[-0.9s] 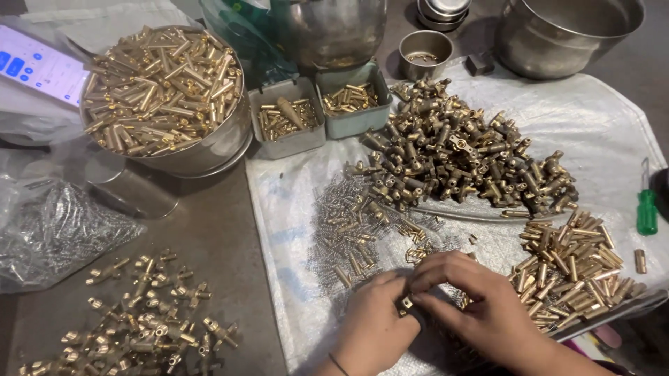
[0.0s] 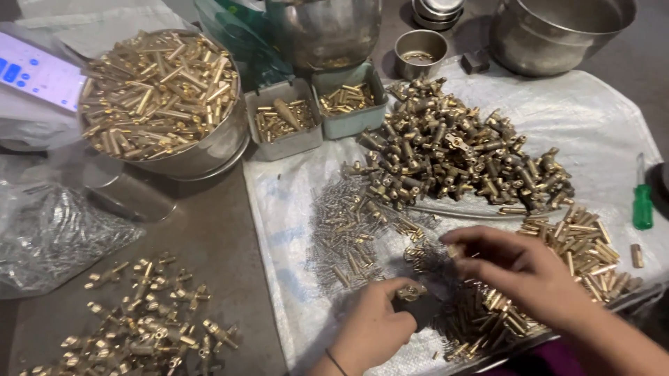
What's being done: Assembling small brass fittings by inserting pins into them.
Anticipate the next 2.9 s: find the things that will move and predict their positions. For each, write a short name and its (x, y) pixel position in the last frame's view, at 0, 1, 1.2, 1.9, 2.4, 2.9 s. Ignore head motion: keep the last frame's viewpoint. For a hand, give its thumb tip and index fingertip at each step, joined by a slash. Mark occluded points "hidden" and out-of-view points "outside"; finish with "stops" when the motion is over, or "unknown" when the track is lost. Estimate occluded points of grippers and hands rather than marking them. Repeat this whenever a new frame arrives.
brass fitting: (412, 292) (379, 283) (381, 288) (385, 316) (392, 323) hidden
left hand: (415, 321)/(421, 289) (376, 260)/(398, 275) (371, 255)/(397, 285) (381, 268)/(397, 278) (401, 281)/(410, 306) (411, 285)/(408, 298)
right hand: (458, 269)/(447, 242) (414, 258)/(403, 244) (416, 262)/(411, 246) (406, 303)/(400, 284) (505, 199)/(511, 182) (517, 203)/(527, 177)

